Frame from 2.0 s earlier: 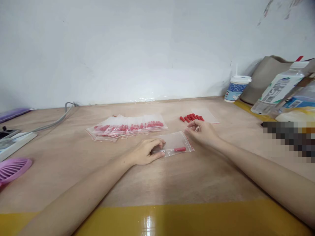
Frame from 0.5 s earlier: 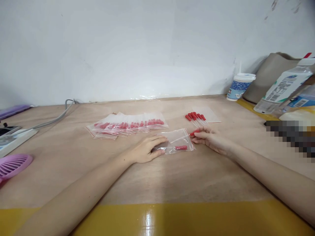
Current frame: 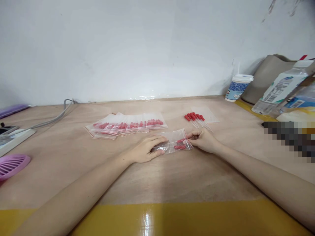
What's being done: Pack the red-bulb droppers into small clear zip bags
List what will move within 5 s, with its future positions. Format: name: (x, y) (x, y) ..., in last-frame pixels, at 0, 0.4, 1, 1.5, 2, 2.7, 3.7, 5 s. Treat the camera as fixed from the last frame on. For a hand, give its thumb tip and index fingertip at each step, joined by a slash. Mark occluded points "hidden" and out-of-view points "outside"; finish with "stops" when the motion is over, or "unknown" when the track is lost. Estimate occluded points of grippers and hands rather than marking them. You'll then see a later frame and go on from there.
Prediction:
red-bulb dropper: hidden hidden (188, 118) (200, 122) (185, 135) (176, 141) (174, 142) hidden
red-bulb dropper: hidden hidden hidden hidden hidden hidden (189, 115) (177, 139)
left hand: (164, 152)/(169, 141) (164, 152)/(167, 142) (163, 151)/(161, 147) (164, 151)/(168, 140) (164, 152)/(168, 139) (164, 151)/(169, 139) (164, 152)/(170, 141) (164, 152)/(169, 138)
right hand: (183, 143)/(184, 143) (187, 138)/(186, 141) (187, 120)/(190, 122) (198, 118)/(205, 111) (191, 131)/(193, 131) (184, 138)/(184, 139) (191, 117)/(194, 122) (184, 136)/(182, 138)

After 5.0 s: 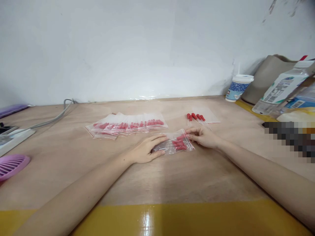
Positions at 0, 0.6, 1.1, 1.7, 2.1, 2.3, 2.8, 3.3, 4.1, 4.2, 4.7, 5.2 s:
small clear zip bag: (175, 142) (176, 142) (176, 142) (176, 142) (176, 142) (175, 142) (175, 142) (175, 143) (172, 117) (164, 120) (167, 120) (167, 120)
small clear zip bag: (209, 115) (209, 115) (209, 115) (209, 115) (209, 115) (209, 115) (209, 115) (209, 115) (209, 115) (209, 115) (206, 113) (166, 132)
red-bulb dropper: hidden (195, 117) (195, 117) (195, 123) (185, 134) (182, 136) (178, 136) (173, 137) hidden hidden hidden hidden
left hand: (165, 152)/(170, 138) (165, 153)/(169, 139) (165, 153)/(169, 139) (165, 152)/(168, 139) (165, 152)/(169, 134) (164, 152)/(169, 135) (165, 151)/(169, 136) (165, 152)/(170, 136) (164, 150)/(168, 140) (164, 150)/(167, 140) (164, 150)/(167, 140) (152, 135)/(152, 121)
right hand: (185, 137)/(182, 138) (192, 120)/(195, 119) (189, 121)/(194, 114) (192, 122)/(199, 118) (188, 134)/(189, 132) (186, 139)/(184, 136) unknown

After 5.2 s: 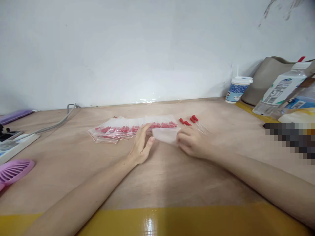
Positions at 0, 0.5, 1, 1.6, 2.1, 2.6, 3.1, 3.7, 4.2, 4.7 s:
small clear zip bag: (166, 136) (175, 149) (175, 149) (175, 149) (175, 149) (173, 147) (176, 147) stops
red-bulb dropper: (199, 122) (200, 117) (200, 120) (207, 127) (197, 132) (184, 144) (182, 148) (176, 152) stops
left hand: (153, 138)/(153, 124) (166, 158)/(171, 146) (166, 159)/(171, 146) (166, 159)/(171, 146) (166, 158)/(171, 146) (166, 158)/(171, 142) (169, 158)/(174, 143) (167, 159)/(172, 147) (165, 154)/(172, 146) (165, 154)/(172, 146)
right hand: (181, 142)/(180, 143) (196, 120)/(201, 119) (192, 125)/(196, 125) (202, 124)/(210, 117) (193, 129)/(203, 124) (190, 144)/(194, 141) (189, 150)/(192, 144) (185, 148)/(187, 156) (194, 124)/(197, 121) (191, 123)/(193, 124)

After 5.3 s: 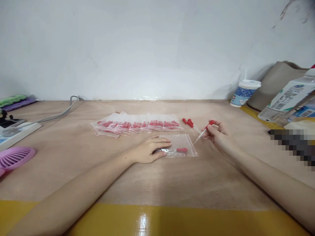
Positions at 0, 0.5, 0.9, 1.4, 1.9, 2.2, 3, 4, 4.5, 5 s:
red-bulb dropper: (207, 128) (190, 143) (182, 146) (176, 147) (176, 147) (176, 147) (176, 147) hidden hidden hidden
red-bulb dropper: (193, 125) (193, 125) (193, 125) (193, 125) (192, 123) (203, 129) (189, 142) (176, 144) stops
red-bulb dropper: (192, 127) (192, 127) (192, 127) (192, 127) (192, 127) (192, 127) (192, 127) (193, 126) (206, 123) (204, 131)
right hand: (206, 124)/(210, 122) (193, 145)/(197, 143) (190, 146)/(191, 143) (194, 130)/(196, 132) (191, 125)/(194, 123) (197, 128)/(204, 118) (193, 143)/(194, 142) (194, 127)/(198, 125) (201, 122)/(208, 112) (200, 129)/(208, 124)

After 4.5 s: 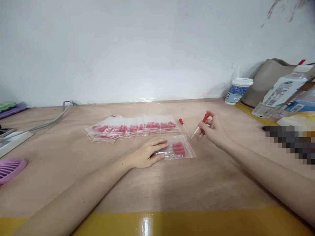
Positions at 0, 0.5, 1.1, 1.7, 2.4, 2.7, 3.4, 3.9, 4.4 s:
red-bulb dropper: (202, 123) (201, 131) (192, 135) (177, 143) (172, 144) (172, 144) hidden hidden hidden
red-bulb dropper: (184, 125) (184, 125) (184, 125) (184, 125) (182, 123) (186, 121) (193, 132) (183, 139) (175, 139)
right hand: (197, 122)/(204, 112) (196, 129)/(205, 124) (194, 131)/(196, 131) (183, 142)/(187, 141) (184, 124)/(187, 120) (187, 123)/(186, 118) (196, 129)/(201, 126) (188, 140)/(186, 138) (181, 137)/(183, 137)

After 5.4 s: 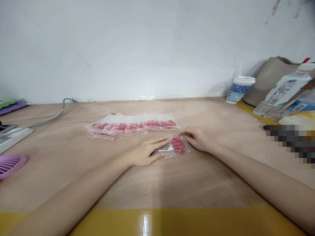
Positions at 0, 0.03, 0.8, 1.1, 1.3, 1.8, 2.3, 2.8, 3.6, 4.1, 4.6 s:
small clear zip bag: (174, 145) (175, 145) (176, 145) (176, 146) (177, 146) (184, 147) (183, 115) (166, 122) (168, 121) stops
row of filled zip bags: (129, 125) (129, 125) (129, 125) (129, 125) (129, 125) (129, 125) (123, 126) (111, 126) (118, 126) stops
left hand: (164, 155)/(171, 141) (164, 155)/(171, 141) (164, 155)/(171, 141) (164, 155)/(171, 140) (164, 155)/(171, 141) (164, 132)/(166, 122) (161, 131)/(162, 122) (149, 133)/(150, 123) (163, 131)/(166, 127) (164, 130)/(164, 131) (173, 129)/(173, 129)
right hand: (183, 137)/(178, 136) (183, 137)/(179, 137) (182, 135)/(182, 135) (189, 134)/(182, 133) (183, 133)/(182, 132) (193, 140)/(198, 137) (189, 113)/(193, 115) (174, 127)/(180, 122) (180, 127)/(178, 130) stops

